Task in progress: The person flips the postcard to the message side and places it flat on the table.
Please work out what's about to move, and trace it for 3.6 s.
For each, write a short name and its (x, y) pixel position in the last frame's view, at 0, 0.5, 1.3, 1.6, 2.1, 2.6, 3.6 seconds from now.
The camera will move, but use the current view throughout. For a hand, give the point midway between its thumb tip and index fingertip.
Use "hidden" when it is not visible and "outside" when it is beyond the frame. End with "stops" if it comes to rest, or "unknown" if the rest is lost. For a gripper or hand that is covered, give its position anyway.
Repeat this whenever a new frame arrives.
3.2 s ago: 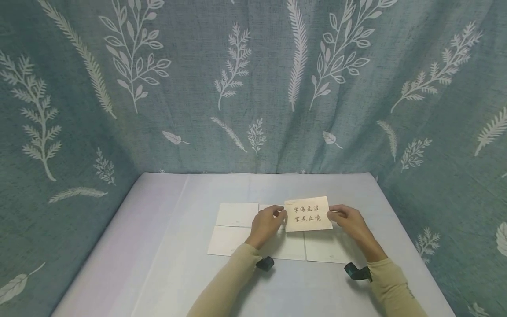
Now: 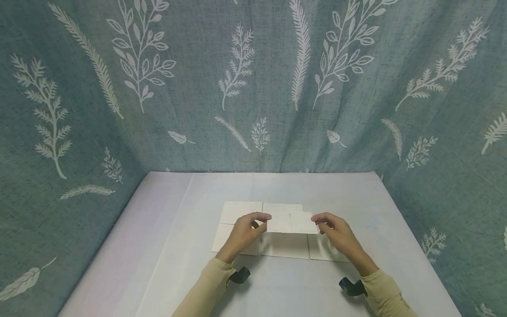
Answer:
postcard with Chinese calligraphy and white back: (292, 223) (292, 222) (299, 218) (303, 212) (325, 208) (329, 212) (328, 215)
left hand: (262, 221) (262, 218) (268, 212) (273, 206) (295, 203) (301, 208) (299, 217)
right hand: (309, 220) (307, 219) (315, 212) (319, 207) (339, 203) (342, 211) (342, 214)

